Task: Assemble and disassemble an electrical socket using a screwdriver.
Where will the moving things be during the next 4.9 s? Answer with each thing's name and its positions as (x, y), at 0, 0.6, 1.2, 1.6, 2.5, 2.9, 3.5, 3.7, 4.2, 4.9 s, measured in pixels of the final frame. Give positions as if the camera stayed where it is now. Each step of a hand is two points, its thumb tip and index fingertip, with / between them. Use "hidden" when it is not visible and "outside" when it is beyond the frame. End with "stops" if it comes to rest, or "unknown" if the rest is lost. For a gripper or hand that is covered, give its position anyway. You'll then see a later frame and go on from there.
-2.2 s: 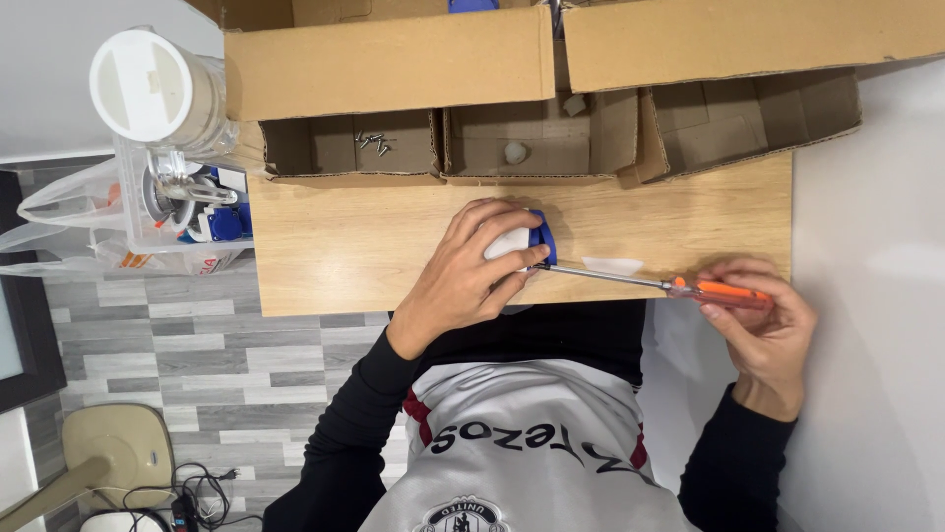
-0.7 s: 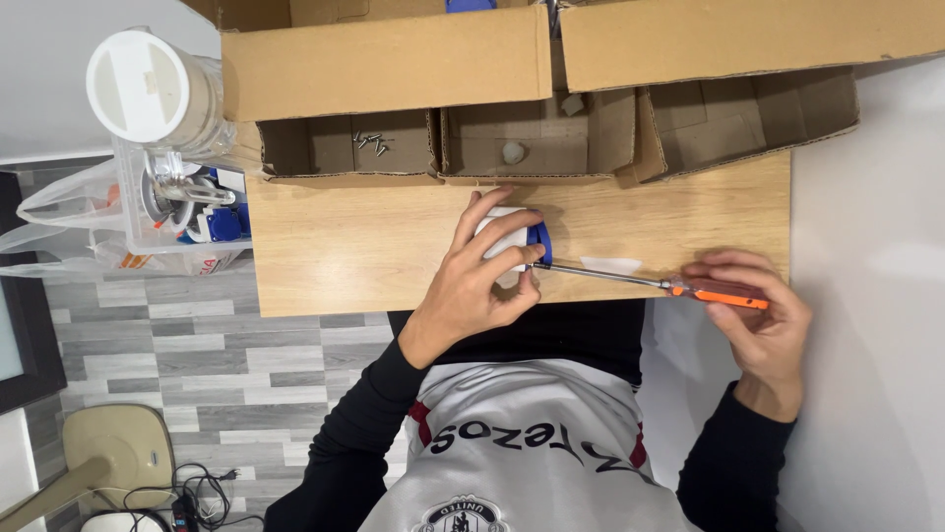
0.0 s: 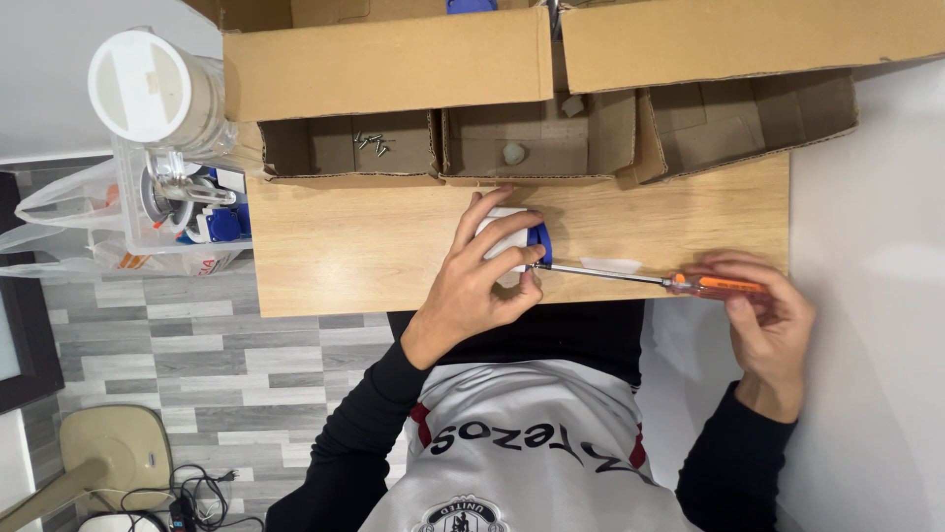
orange-handled screwdriver: (661, 281) (669, 284) (679, 295) (687, 271) (638, 274) (647, 296) outside stops
white socket housing: (505, 236) (505, 239) (501, 239) (496, 276) stops
blue socket with flip lid: (540, 239) (542, 241) (532, 230) (534, 265) stops
clear plastic bottle with blue label: hidden hidden hidden hidden outside outside outside (367, 321) (520, 362) (513, 429)
white and blue bottle cap: hidden hidden hidden hidden hidden hidden hidden (410, 270) (610, 375) (591, 457)
small metal screw: (530, 266) (533, 265) (540, 259) (463, 190) hidden hidden hidden hidden hidden hidden
left hand: (526, 266)/(539, 259) (532, 262)/(539, 259) (542, 266)/(540, 257) (468, 207)/(449, 193) outside outside unknown
right hand: (731, 295)/(719, 270) (721, 304)/(744, 288) (751, 292)/(757, 287) (764, 255)/(770, 258) (694, 248)/(707, 234) (701, 252)/(711, 238) (738, 261)/(754, 234) (725, 453)/(748, 302) (575, 394)/(637, 367) outside/(512, 435)

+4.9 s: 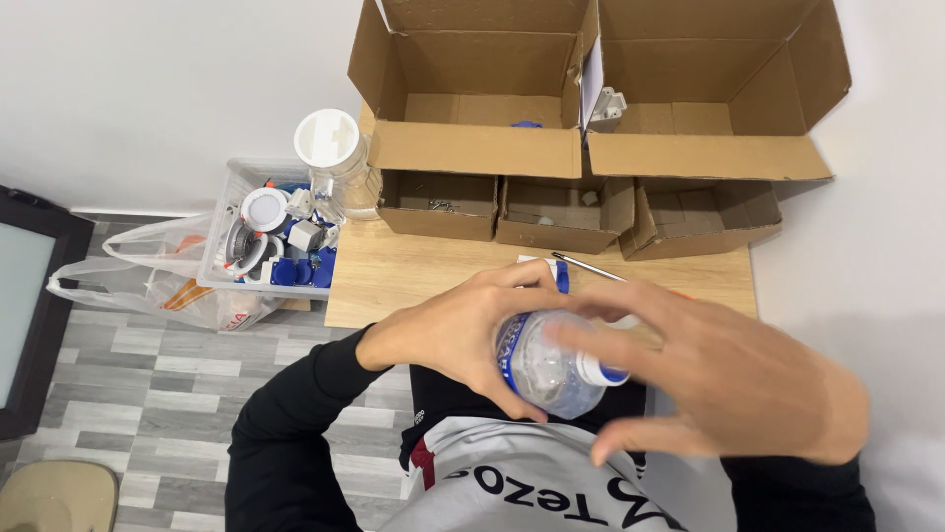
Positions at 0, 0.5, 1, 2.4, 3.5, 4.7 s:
clear plastic bottle with blue label: (546, 361) (549, 356) (582, 353) (694, 340) (546, 275) (518, 235)
white and blue bottle cap: (604, 368) (618, 370) (812, 370) (802, 315) (632, 317) (581, 215)
left hand: (541, 429)/(597, 311) (543, 423)/(590, 305) (588, 420)/(616, 344) outside (563, 334)/(579, 202) (524, 311)/(557, 183)
right hand: (595, 464)/(553, 335) (656, 363)/(598, 395) (783, 389)/(810, 412) (794, 346)/(799, 345) (676, 337)/(619, 325) (648, 238)/(563, 223)

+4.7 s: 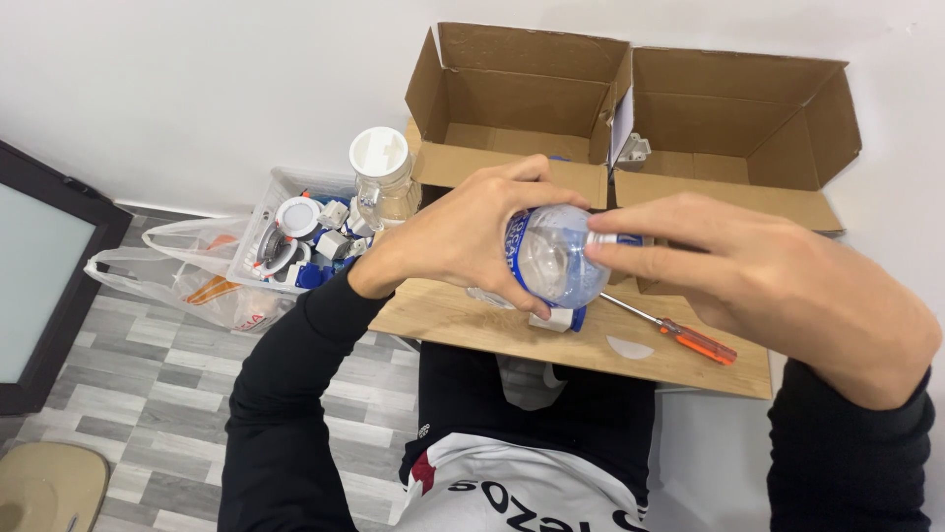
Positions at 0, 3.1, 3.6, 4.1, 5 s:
white socket housing: (552, 316) (552, 316) (552, 316) (552, 316) (533, 329)
blue socket with flip lid: (577, 318) (577, 318) (577, 318) (577, 318) (582, 340)
clear plastic bottle with blue label: (552, 256) hidden hidden (437, 137) (437, 137)
right hand: (674, 268)/(598, 246) (598, 364)/(607, 392) (581, 364)/(588, 383) (584, 360)/(591, 345) (570, 369)/(583, 318)

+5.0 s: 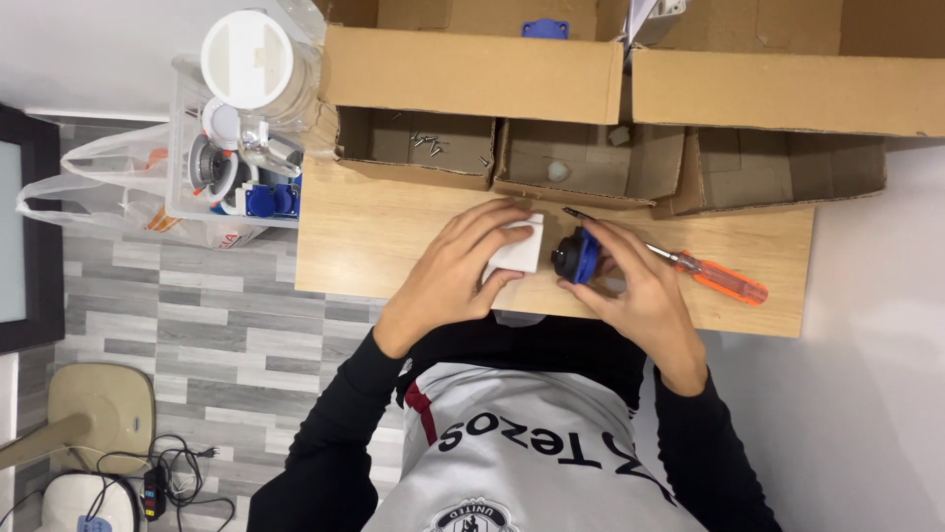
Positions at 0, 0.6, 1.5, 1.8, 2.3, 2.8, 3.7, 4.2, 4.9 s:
orange-handled screwdriver: (672, 257) (672, 257) (672, 257) (672, 257) (672, 257) (675, 248) (662, 282) (650, 279) (653, 278)
white socket housing: (515, 244) (515, 218) stops
blue socket with flip lid: (577, 257) (591, 277) (711, 286) (712, 290) (597, 260) (534, 245) (544, 250) (542, 245) (544, 237)
black rubber gasket: (574, 256) (589, 278) (772, 175) (721, 171) stops
left hand: (526, 272)/(536, 231) (574, 251)/(596, 248) (741, 170)/(774, 177) (748, 241)/(735, 210) (610, 300)/(613, 223) (539, 272)/(550, 219) (584, 284)/(566, 231) (565, 248)/(562, 224) (566, 239)/(569, 213)
right hand: (564, 282)/(581, 221) (570, 284)/(602, 242) (666, 304)/(755, 264) (662, 307)/(756, 269) (624, 279)/(658, 234) (668, 245)/(644, 236) (653, 268)/(620, 268) (642, 266)/(605, 262) (649, 263)/(615, 263)

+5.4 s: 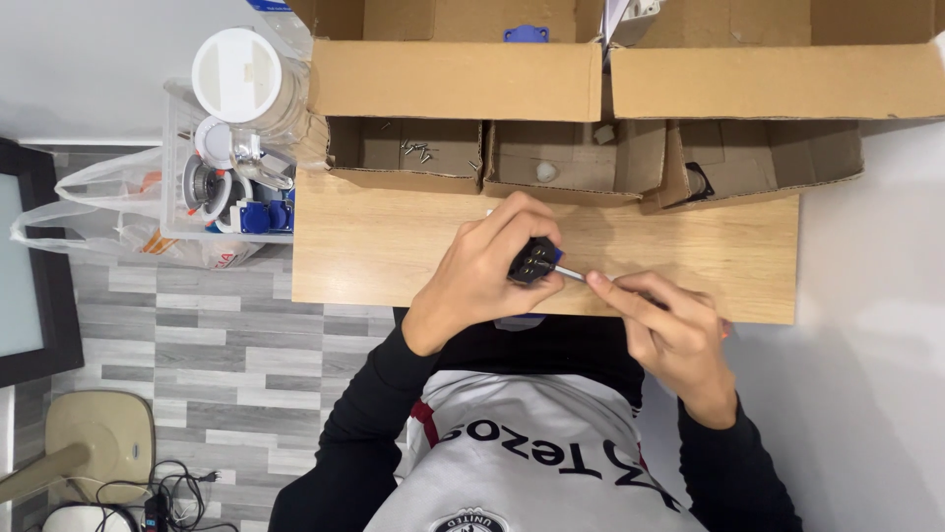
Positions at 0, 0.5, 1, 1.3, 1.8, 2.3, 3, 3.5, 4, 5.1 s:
orange-handled screwdriver: (638, 294) (647, 291) (643, 293) (637, 296) (675, 271) (647, 261) (658, 269) stops
blue socket with flip lid: (534, 260) (519, 248) (535, 249) (538, 249) (488, 210) (524, 220) (578, 246) (577, 259) (579, 266) (571, 266)
left hand: (554, 261)/(557, 244) (550, 236)/(543, 223) (561, 243)/(560, 224) (561, 248)/(562, 226) (528, 231)/(505, 181) (551, 264)/(531, 180) (543, 231)/(605, 192) (534, 223)/(603, 237) (547, 224)/(599, 261) (535, 225)/(591, 271)
right hand: (628, 282)/(589, 280) (640, 279)/(605, 273) (636, 276)/(597, 275) (628, 283)/(590, 279) (644, 261)/(629, 254) (618, 261)/(608, 258) (568, 271)/(605, 221) (616, 303)/(608, 237) (673, 238)/(621, 236) (676, 221)/(629, 224)

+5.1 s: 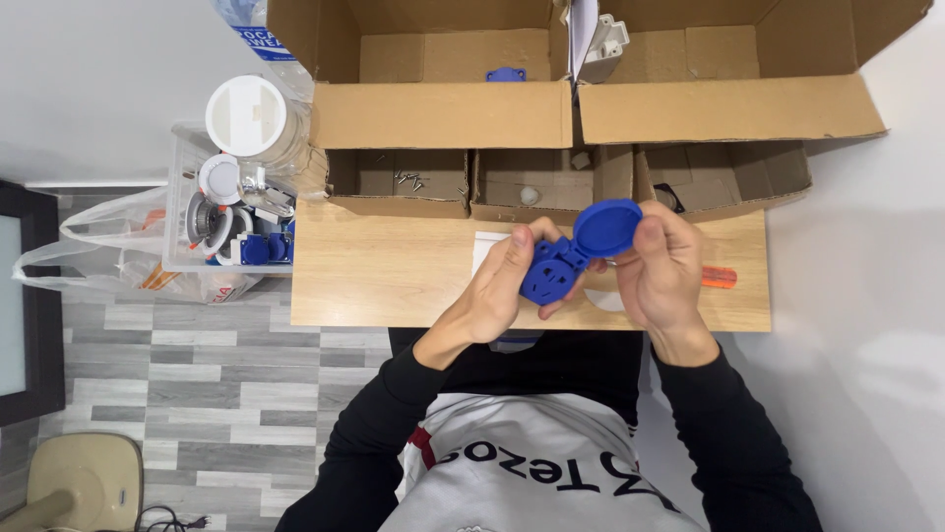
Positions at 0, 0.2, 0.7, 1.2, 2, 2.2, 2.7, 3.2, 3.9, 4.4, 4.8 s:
blue socket with flip lid: (558, 267) (555, 265) (555, 261) (559, 259) (565, 252) (560, 247) (562, 245) (555, 248) (486, 179) (515, 86) (499, 93)
left hand: (522, 227)/(576, 270) (519, 224)/(577, 265) (534, 250)/(583, 234) (577, 282)/(575, 216) (572, 288)/(568, 211) (562, 276)/(557, 204) (564, 274)/(565, 216) (563, 272)/(564, 224) (454, 179)/(486, 119) (487, 66)/(494, 69) (456, 61)/(498, 69)
right hand: (651, 223)/(610, 230) (636, 268)/(607, 229) (546, 292)/(581, 229) (593, 265)/(594, 219) (592, 268)/(601, 222) (582, 272)/(594, 233) (592, 263)/(598, 217) (584, 265)/(597, 230) (603, 285)/(600, 281) (601, 279)/(600, 277) (603, 275)/(599, 273)

